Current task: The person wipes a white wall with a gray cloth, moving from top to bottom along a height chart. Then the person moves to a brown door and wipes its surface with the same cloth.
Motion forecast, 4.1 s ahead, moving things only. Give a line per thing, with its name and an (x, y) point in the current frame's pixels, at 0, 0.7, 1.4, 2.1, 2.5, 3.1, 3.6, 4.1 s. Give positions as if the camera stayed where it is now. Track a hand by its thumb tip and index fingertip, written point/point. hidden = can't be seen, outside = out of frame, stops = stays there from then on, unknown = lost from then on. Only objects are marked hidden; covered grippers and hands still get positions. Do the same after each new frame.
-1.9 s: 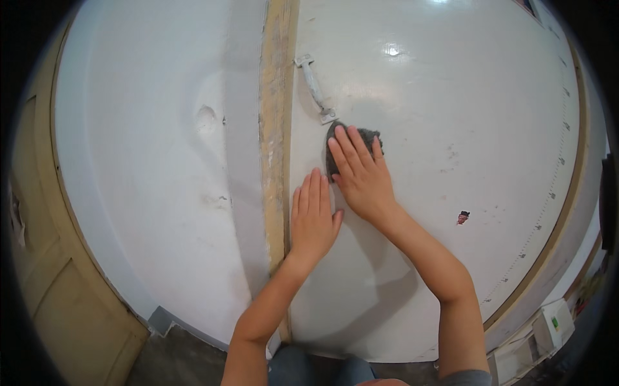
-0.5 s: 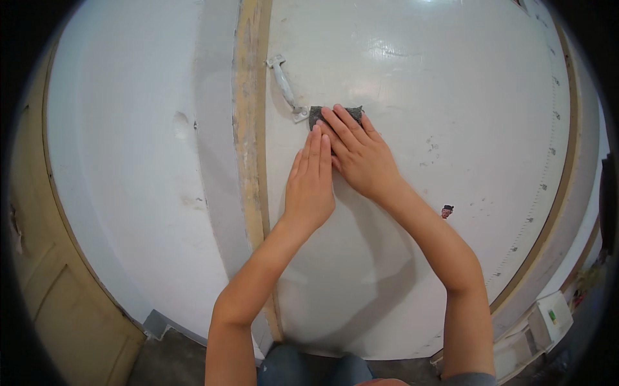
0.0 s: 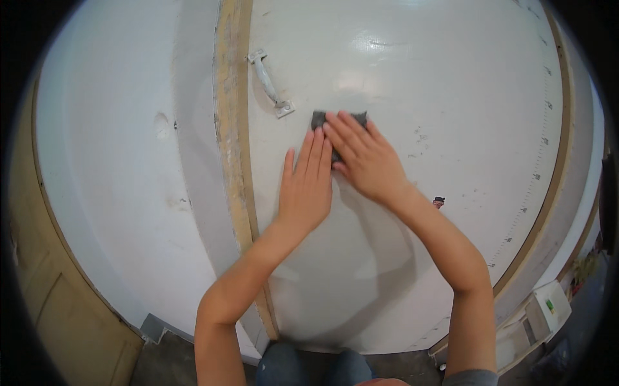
gray cloth: (339, 134) (374, 150) (416, 145) (446, 127) (433, 185) (447, 146) (465, 128) (459, 143)
left hand: (325, 179)/(325, 141) (359, 203)/(363, 156) (391, 199)/(404, 153) (425, 177)/(437, 130) (401, 233)/(422, 191) (417, 195)/(435, 152) (439, 162)/(454, 125) (431, 175)/(448, 142)
right hand: (336, 166)/(327, 127) (370, 177)/(366, 139) (404, 173)/(410, 135) (434, 152)/(442, 115) (419, 212)/(429, 174) (433, 170)/(444, 135) (452, 148)/(464, 117) (441, 162)/(459, 134)

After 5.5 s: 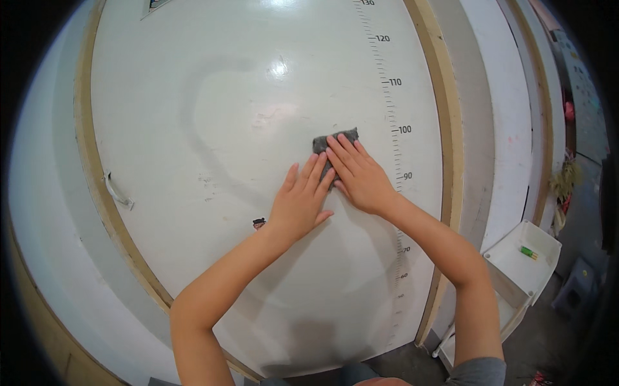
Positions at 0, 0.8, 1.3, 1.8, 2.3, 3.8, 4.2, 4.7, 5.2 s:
gray cloth: (335, 152) (386, 156) (414, 131) (423, 118) (427, 175) (347, 152) (332, 161) (303, 178) (279, 207)
left hand: (330, 213)/(331, 170) (368, 206)/(377, 166) (402, 182)/(406, 139) (417, 164)/(421, 125) (410, 212)/(423, 181) (331, 203)/(332, 162) (323, 217)/(318, 174) (295, 231)/(291, 192) (276, 257)/(271, 223)
right hand: (337, 183)/(329, 150) (384, 178)/(381, 147) (409, 149)/(412, 124) (425, 134)/(428, 113) (422, 192)/(430, 168) (333, 182)/(332, 145) (318, 193)/(315, 158) (299, 206)/(287, 173) (279, 234)/(263, 206)

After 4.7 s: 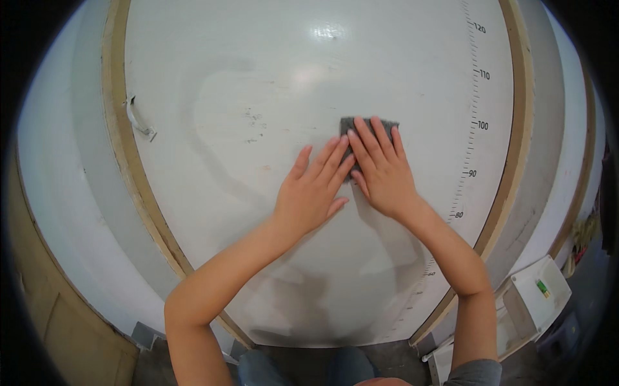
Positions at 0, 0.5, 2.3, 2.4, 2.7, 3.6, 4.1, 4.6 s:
gray cloth: (368, 143) (331, 169) (238, 156) (236, 155) (230, 186) (199, 208) (175, 182) (197, 236)
left hand: (340, 200)/(350, 155) (310, 225)/(317, 185) (250, 212)/(233, 173) (249, 211)/(232, 172) (244, 236)/(226, 200) (223, 251)/(201, 220) (194, 223)/(171, 197) (210, 273)/(193, 247)
right hand: (353, 174)/(351, 133) (322, 200)/(313, 163) (240, 187)/(222, 155) (238, 185)/(220, 154) (233, 215)/(215, 185) (209, 230)/(189, 210) (178, 206)/(163, 183) (202, 253)/(186, 236)

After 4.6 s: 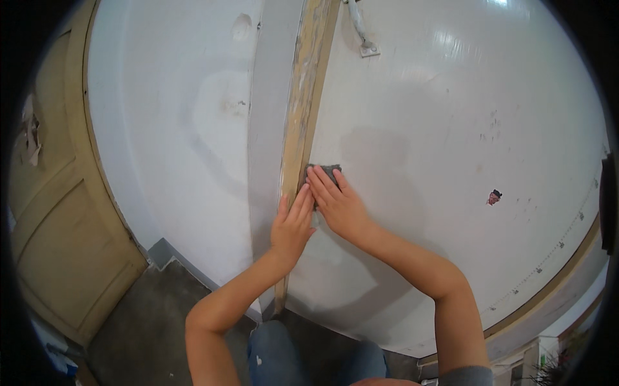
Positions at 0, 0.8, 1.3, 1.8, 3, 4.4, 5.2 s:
gray cloth: (324, 183) (353, 185) (395, 157) (400, 201) (481, 179) (486, 235) (510, 246)
left hand: (310, 227)/(310, 193) (330, 225)/(345, 195) (375, 201)/(387, 167) (378, 233)/(391, 200) (451, 217)/(474, 176) (452, 260)/(480, 232) (476, 266)/(505, 242)
right hand: (320, 203)/(312, 178) (356, 203)/(344, 178) (390, 180)/(386, 146) (390, 225)/(394, 190) (460, 201)/(478, 168) (469, 252)/(487, 225) (491, 260)/(513, 236)

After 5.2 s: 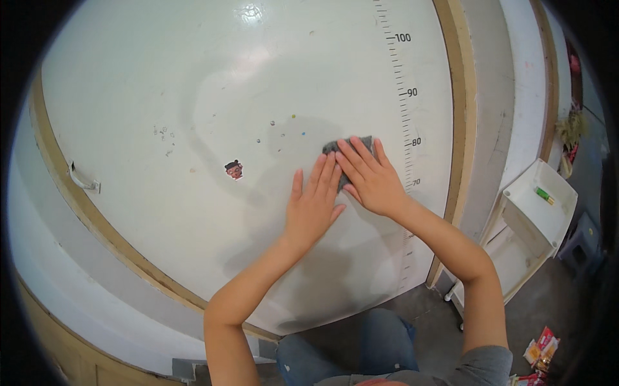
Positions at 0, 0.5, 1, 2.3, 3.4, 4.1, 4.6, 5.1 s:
gray cloth: (348, 159) (374, 160) (392, 117) (439, 162) (454, 191) (437, 183) (428, 139) (415, 177)
left hand: (337, 207)/(335, 164) (359, 206)/(363, 166) (379, 166)/(382, 122) (417, 196)/(433, 165) (401, 183)/(417, 162) (382, 217)/(397, 197) (384, 215)/(399, 197) (383, 219)/(393, 197)
right hand: (345, 188)/(336, 152) (367, 188)/(365, 154) (382, 147)/(387, 109) (439, 179)/(443, 158) (453, 202)/(450, 188) (432, 199)/(440, 179) (412, 160)/(421, 131) (397, 198)/(406, 169)

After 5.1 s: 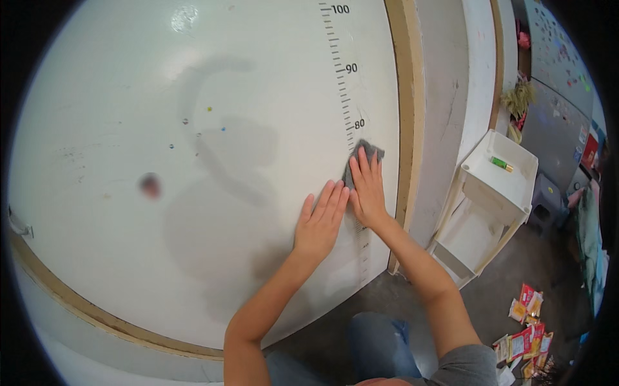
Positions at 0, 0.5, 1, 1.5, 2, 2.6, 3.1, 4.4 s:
gray cloth: (364, 163) (347, 190) (325, 166) (294, 167) (287, 211) (263, 220) (239, 232) (188, 267)
left hand: (334, 215)/(342, 188) (319, 242)/(330, 219) (296, 229)/(305, 202) (270, 226)/(278, 197) (258, 258)/(262, 235) (236, 268)/(237, 245) (226, 277)/(221, 256) (206, 300)/(186, 283)
right hand: (346, 189)/(353, 156) (331, 214)/(336, 182) (309, 200)/(306, 167) (286, 209)/(276, 171) (282, 224)/(265, 205) (255, 241)/(240, 218) (241, 255)/(219, 236) (195, 280)/(171, 270)

